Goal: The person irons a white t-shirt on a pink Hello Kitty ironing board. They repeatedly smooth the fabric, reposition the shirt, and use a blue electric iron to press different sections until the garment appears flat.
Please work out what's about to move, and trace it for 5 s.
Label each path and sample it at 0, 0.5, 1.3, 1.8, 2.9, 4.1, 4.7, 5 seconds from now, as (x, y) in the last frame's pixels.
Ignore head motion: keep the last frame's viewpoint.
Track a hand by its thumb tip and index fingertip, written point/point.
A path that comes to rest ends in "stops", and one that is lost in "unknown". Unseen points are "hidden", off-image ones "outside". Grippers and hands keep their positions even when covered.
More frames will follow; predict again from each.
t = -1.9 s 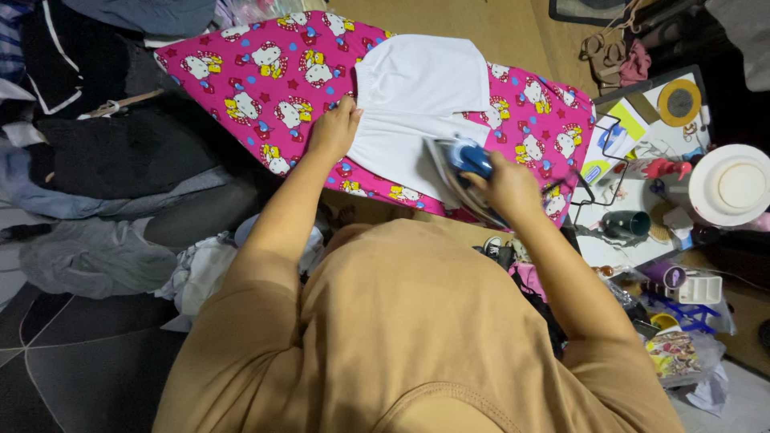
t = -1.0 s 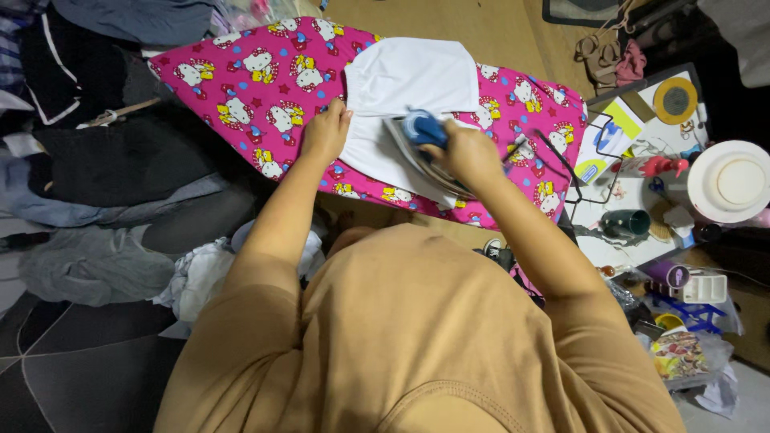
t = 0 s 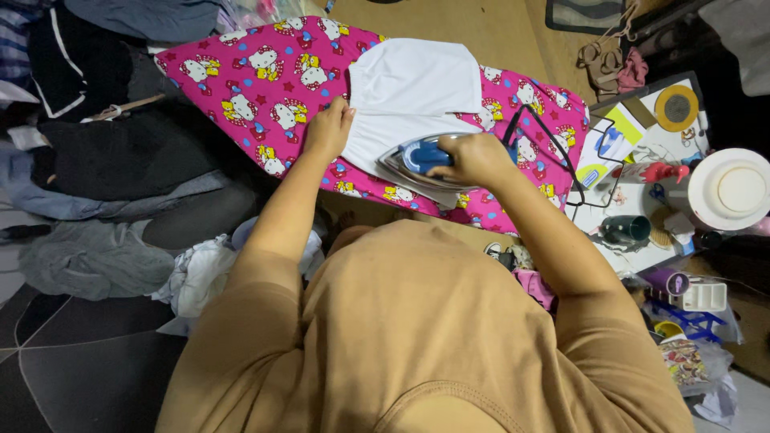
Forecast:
white shorts: (413, 113) (412, 110) (407, 115) (411, 121) (426, 116) (424, 111) (435, 180) (418, 143)
blue electric iron: (431, 161) (421, 153) (444, 162) (528, 195) (606, 169) stops
left hand: (353, 110)/(344, 110) (351, 109)/(342, 109) (351, 111)/(342, 110) (352, 114)/(344, 110) (395, 188)/(408, 172) (348, 145)/(362, 134) (380, 117)/(382, 102) (376, 86)/(367, 67)
right hand: (429, 173)/(449, 149) (414, 158)/(435, 141) (439, 165)/(460, 148) (531, 187)/(555, 188) (601, 156)/(621, 162) (467, 190)/(471, 187) (552, 175)/(561, 173) (505, 116)/(517, 111)

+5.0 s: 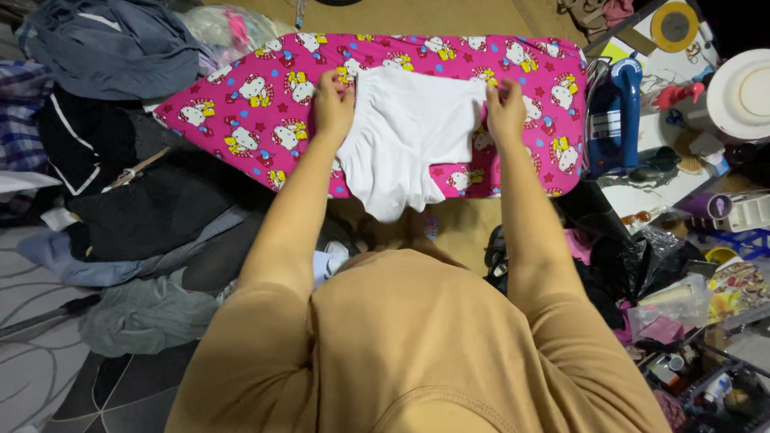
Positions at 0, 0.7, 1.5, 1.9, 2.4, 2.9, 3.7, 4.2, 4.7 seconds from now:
white shorts: (407, 132) (408, 137) (419, 150) (412, 145) (410, 141) (418, 135) (426, 138) (410, 139) (403, 147)
blue electric iron: (617, 118) (617, 118) (617, 118) (617, 118) (617, 118) (617, 118) (617, 118) (611, 109) (523, 94)
left hand: (352, 87)/(339, 71) (362, 135)/(357, 94) (364, 166)/(356, 136) (369, 116)/(349, 112) (363, 97)/(348, 95) (370, 92)/(353, 73) (422, 104)/(426, 68) (352, 106)/(336, 105) (350, 110)/(338, 116)
right hand: (490, 84)/(503, 75) (428, 180)/(433, 172) (464, 197)/(479, 188) (476, 109)/(487, 109) (467, 98)/(484, 98) (505, 83)/(507, 83) (494, 122)/(521, 93) (614, 110)/(642, 98) (523, 103)/(554, 76)

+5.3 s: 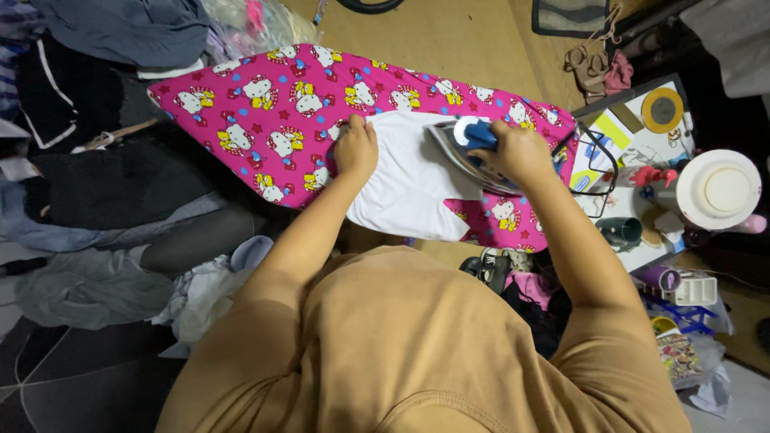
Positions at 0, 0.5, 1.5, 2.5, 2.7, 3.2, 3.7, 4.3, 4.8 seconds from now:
blue electric iron: (479, 152) (491, 147) (453, 129) (499, 145) (517, 159) (473, 168) (421, 162) (454, 173) (422, 169)
right hand: (471, 157)/(494, 133) (486, 153)/(510, 133) (445, 138)/(463, 111) (490, 150)/(511, 120) (518, 168)/(536, 143) (469, 177)/(484, 149) (417, 173)/(431, 145) (454, 186)/(467, 162) (416, 180)/(425, 150)

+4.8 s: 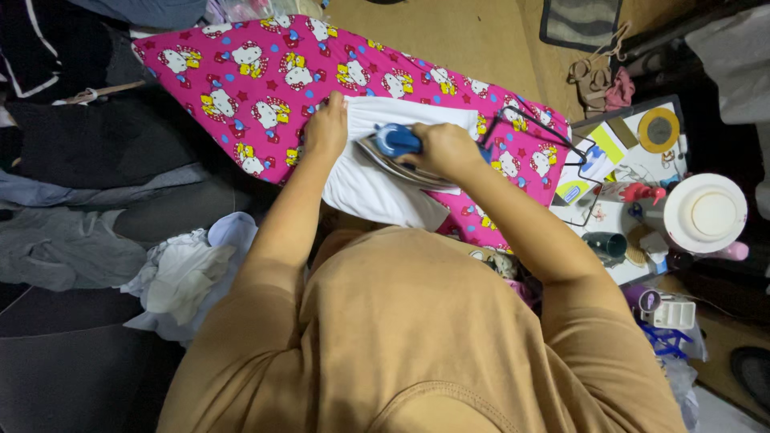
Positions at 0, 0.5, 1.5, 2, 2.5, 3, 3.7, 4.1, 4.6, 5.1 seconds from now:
white shorts: (387, 173) (395, 160) (393, 158) (386, 163) (381, 168) (396, 160) (400, 159) (400, 162) (402, 162) (408, 160)
blue electric iron: (407, 154) (474, 172) (479, 163) (426, 133) (423, 131) (497, 164) (604, 212) (593, 194) (577, 196) (576, 195)
left hand: (347, 104)/(339, 103) (348, 104)/(339, 103) (342, 102)/(335, 102) (342, 102)/(335, 102) (343, 104)/(336, 103) (348, 105)/(340, 105) (352, 107)/(345, 107) (356, 113)/(347, 111) (359, 159)/(342, 135) (362, 179)/(358, 159)
right hand: (400, 164)/(412, 135) (472, 181)/(492, 159) (471, 166)/(499, 149) (416, 139)/(440, 115) (411, 132)/(434, 109) (489, 153)/(521, 146) (606, 197)/(629, 207) (591, 179)/(610, 186) (561, 183)/(584, 183) (481, 210)/(493, 213)

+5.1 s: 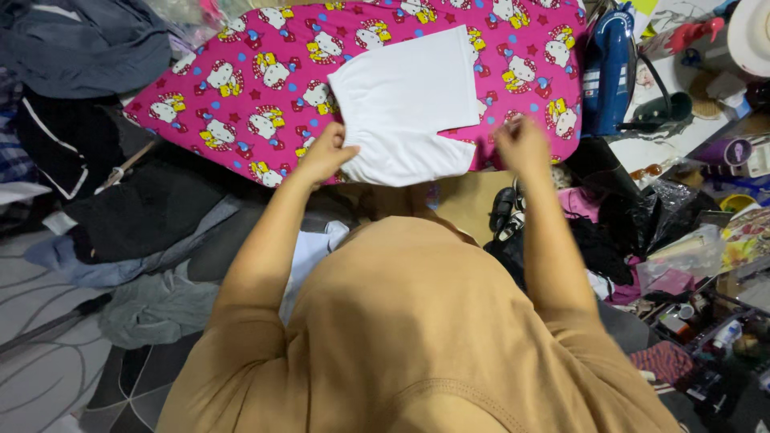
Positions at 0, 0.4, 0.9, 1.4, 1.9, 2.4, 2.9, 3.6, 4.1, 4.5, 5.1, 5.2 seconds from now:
white shorts: (404, 108) (420, 110) (421, 118) (429, 8) (398, 71) (396, 76) (403, 73) (398, 73) (398, 73) (392, 76) (382, 74) (379, 73)
blue electric iron: (608, 72) (608, 72) (608, 72) (608, 72) (608, 72) (602, 62) (614, 60) (623, 61) (618, 60) (610, 70) (459, 107) (463, 107)
left hand: (359, 148)/(349, 129) (379, 149)/(391, 101) (370, 116)/(374, 61) (352, 4)/outside (353, 124)/(347, 87) (355, 120)/(354, 102) (414, 112)/(411, 104) (492, 224)/(490, 209) (433, 121)/(426, 112) (341, 96)/(325, 100) (332, 90)/(320, 97) (326, 92)/(315, 95)
right hand: (498, 132)/(514, 130) (433, 183)/(431, 171) (505, 141)/(500, 137) (515, 12)/outside (463, 134)/(469, 111) (580, 78)/(624, 47) (581, 83)/(635, 45) (584, 83)/(642, 43) (606, 58)/(640, 45) (613, 72)/(647, 47) (465, 114)/(490, 90) (469, 112)/(494, 88)

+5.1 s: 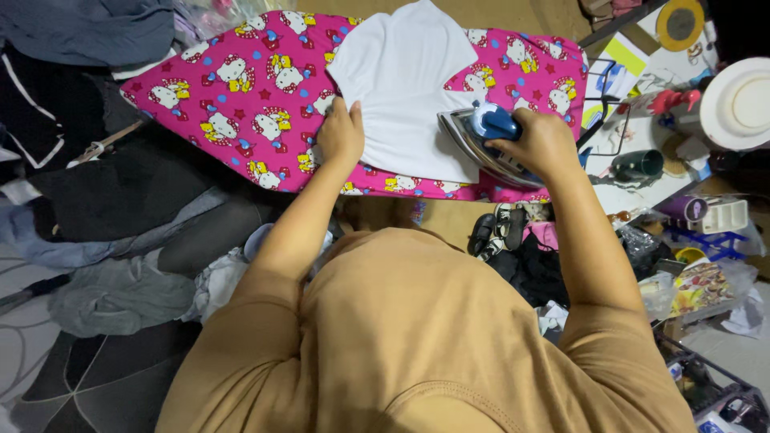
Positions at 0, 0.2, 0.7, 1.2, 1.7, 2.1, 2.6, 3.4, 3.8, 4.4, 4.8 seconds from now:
blue electric iron: (493, 142) (496, 142) (456, 123) (509, 132) (498, 119) (492, 117) (444, 123) (492, 139) (486, 145) (433, 155) (398, 153)
left hand: (358, 104)/(344, 109) (353, 105)/(340, 106) (349, 107)/(337, 105) (351, 106)/(338, 103) (348, 106)/(337, 102) stops
right hand: (490, 146)/(516, 127) (494, 145)/(519, 126) (452, 129)/(475, 109) (504, 133)/(534, 119) (497, 123)/(514, 91) (494, 127)/(506, 93) (445, 135)/(458, 106) (503, 151)/(516, 128) (494, 160)/(514, 137) (433, 167)/(439, 144) (398, 166)/(414, 142)

